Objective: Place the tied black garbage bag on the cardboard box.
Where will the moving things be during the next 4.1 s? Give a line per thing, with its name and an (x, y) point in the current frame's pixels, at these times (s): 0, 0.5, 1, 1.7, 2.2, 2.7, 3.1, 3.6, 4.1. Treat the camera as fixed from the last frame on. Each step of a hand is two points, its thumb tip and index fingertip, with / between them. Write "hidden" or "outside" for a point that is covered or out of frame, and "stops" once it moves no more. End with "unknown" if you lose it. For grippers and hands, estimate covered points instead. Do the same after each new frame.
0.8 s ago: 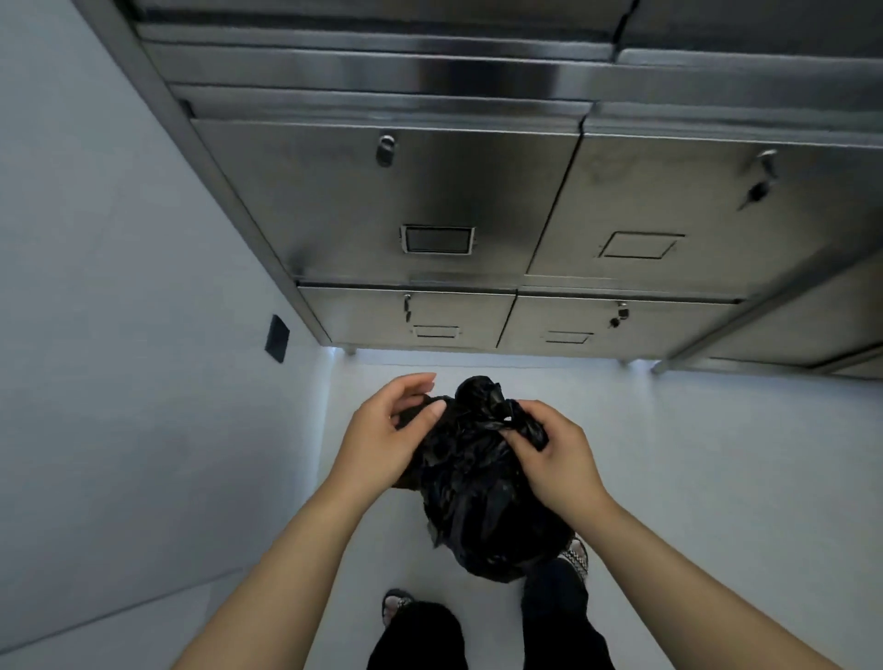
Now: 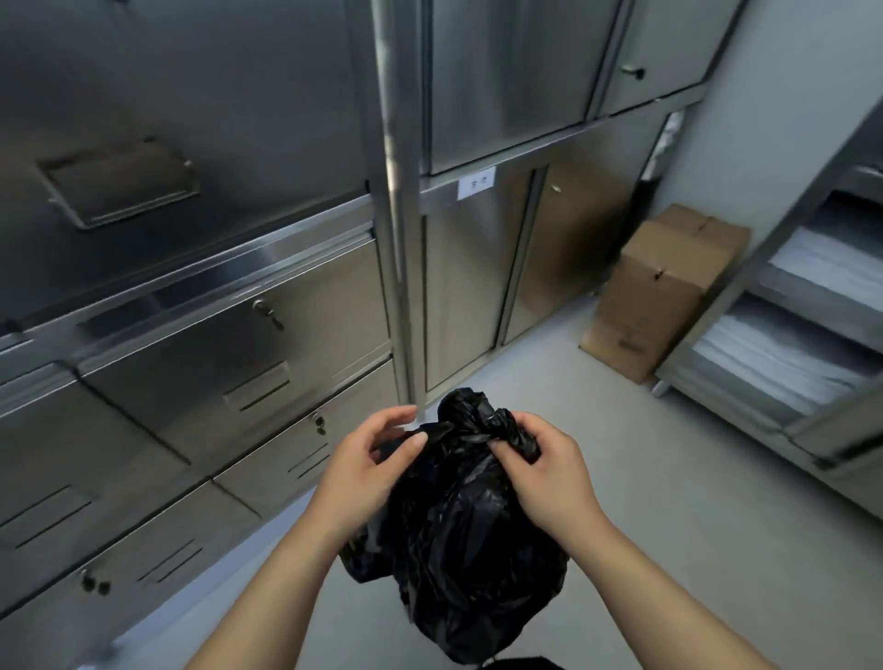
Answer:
black garbage bag: (466, 525) (586, 362) (632, 225) (708, 138) (746, 152) (775, 144) (791, 114) (817, 26) outside
left hand: (424, 440)/(424, 414) (537, 294)/(535, 277) (591, 168)/(597, 158) (657, 170)/(661, 148) (683, 160)/(691, 153) (708, 117)/(722, 107) (753, 44)/(760, 41) outside outside
right hand: (489, 442)/(483, 429) (600, 315)/(601, 299) (692, 169)/(693, 151) (761, 92)/(764, 75) (810, 88)/(814, 72) (861, 93)/(867, 79) outside outside outside

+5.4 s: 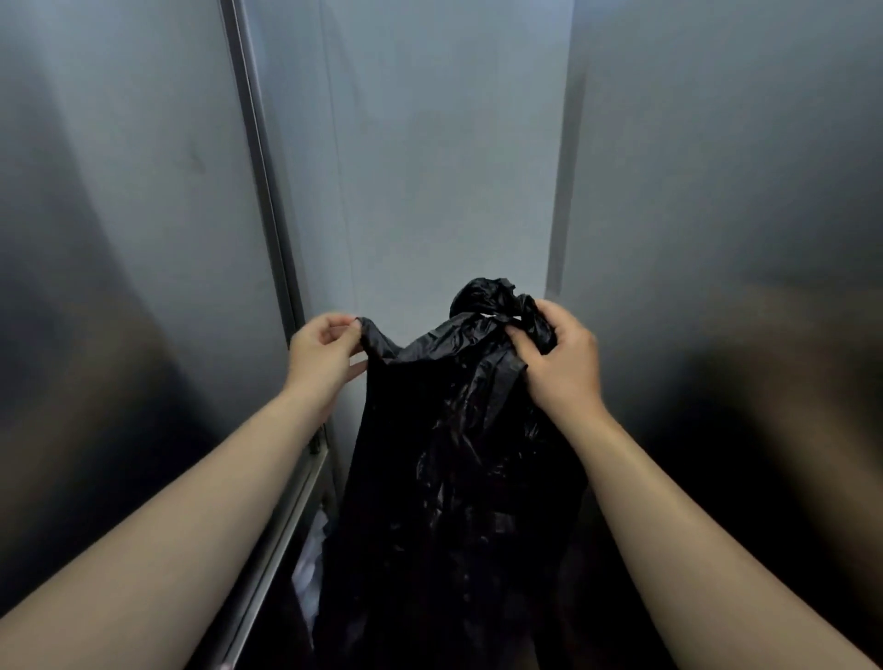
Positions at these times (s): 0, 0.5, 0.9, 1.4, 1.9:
black garbage bag: (455, 483) (435, 552) (433, 588) (439, 598) (444, 617)
left hand: (355, 323)/(358, 325) (369, 439)/(361, 420) (418, 518)/(395, 482) (431, 595)/(411, 560) (429, 568)/(416, 518)
right hand: (508, 327)/(510, 306) (468, 434)/(467, 416) (442, 502)/(443, 484) (443, 585)/(453, 544) (467, 570)/(482, 528)

